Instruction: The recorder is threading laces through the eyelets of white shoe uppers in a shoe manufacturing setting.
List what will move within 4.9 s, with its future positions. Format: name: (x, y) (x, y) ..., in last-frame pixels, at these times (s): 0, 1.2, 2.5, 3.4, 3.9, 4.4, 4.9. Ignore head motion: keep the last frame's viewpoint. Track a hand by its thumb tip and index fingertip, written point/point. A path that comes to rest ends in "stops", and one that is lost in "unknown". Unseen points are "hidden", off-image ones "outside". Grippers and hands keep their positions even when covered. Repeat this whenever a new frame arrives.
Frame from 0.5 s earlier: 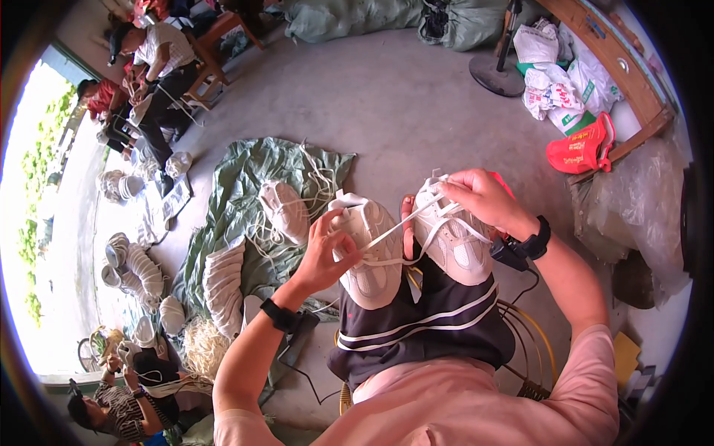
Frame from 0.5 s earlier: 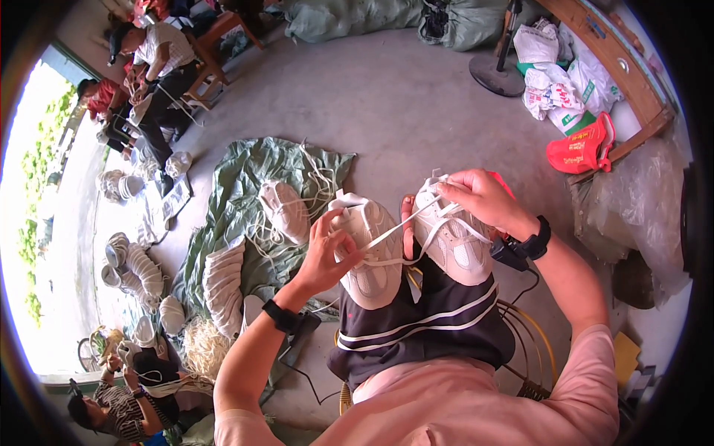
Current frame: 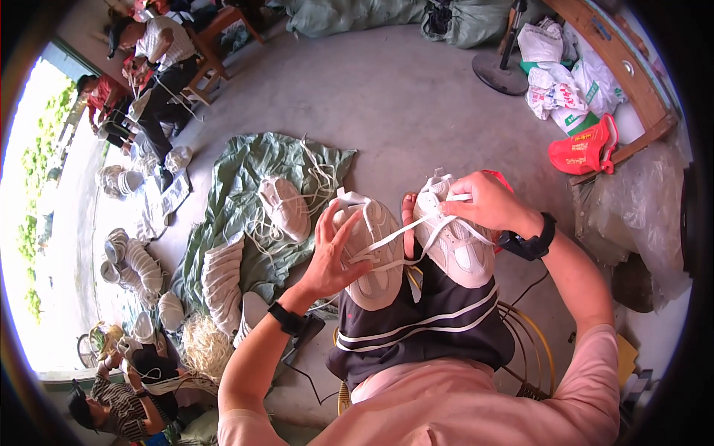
white flat shoelace: (402, 230) (399, 207) (370, 262) (410, 215) (398, 226) (418, 220) (467, 201)
white shoe upper: (370, 252) (366, 236) (360, 237) (359, 242) (377, 240) (382, 238) (391, 240)
left hand: (374, 265)/(362, 209) (374, 251)/(359, 199) (310, 281)/(318, 255) (356, 249)/(357, 213) (374, 241)/(371, 207) (378, 241)/(375, 205) (389, 244)/(383, 207)
right hand: (448, 205)/(460, 206) (455, 164)/(472, 164) (385, 271)/(396, 271) (490, 168)/(492, 162) (414, 230)/(409, 217) (453, 210)/(458, 213) (549, 159)/(546, 157)

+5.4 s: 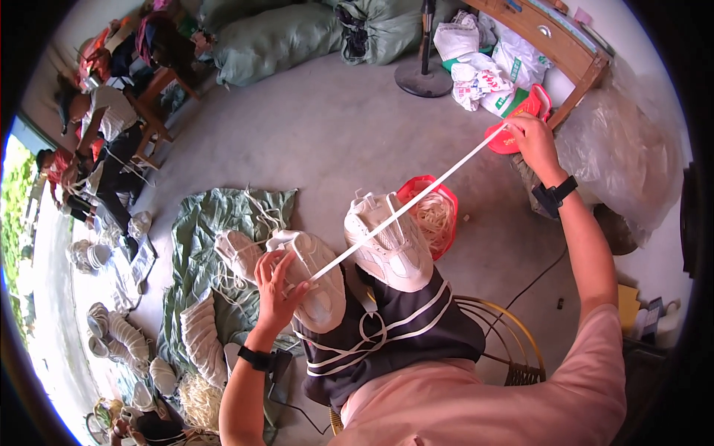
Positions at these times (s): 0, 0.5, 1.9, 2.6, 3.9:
white flat shoelace: (409, 205) (516, 217) (466, 163) (466, 148) (313, 229)
white shoe upper: (312, 281) (380, 332) (326, 247) (327, 243) (266, 231)
left hand: (311, 286)/(298, 253) (368, 334)/(355, 302) (321, 256)/(305, 222) (315, 251)/(323, 222) (285, 265)/(296, 264)
right hand: (516, 123)/(513, 118) (613, 144)/(611, 141) (570, 87)/(569, 91) (558, 66)/(554, 63) (387, 169)/(377, 171)

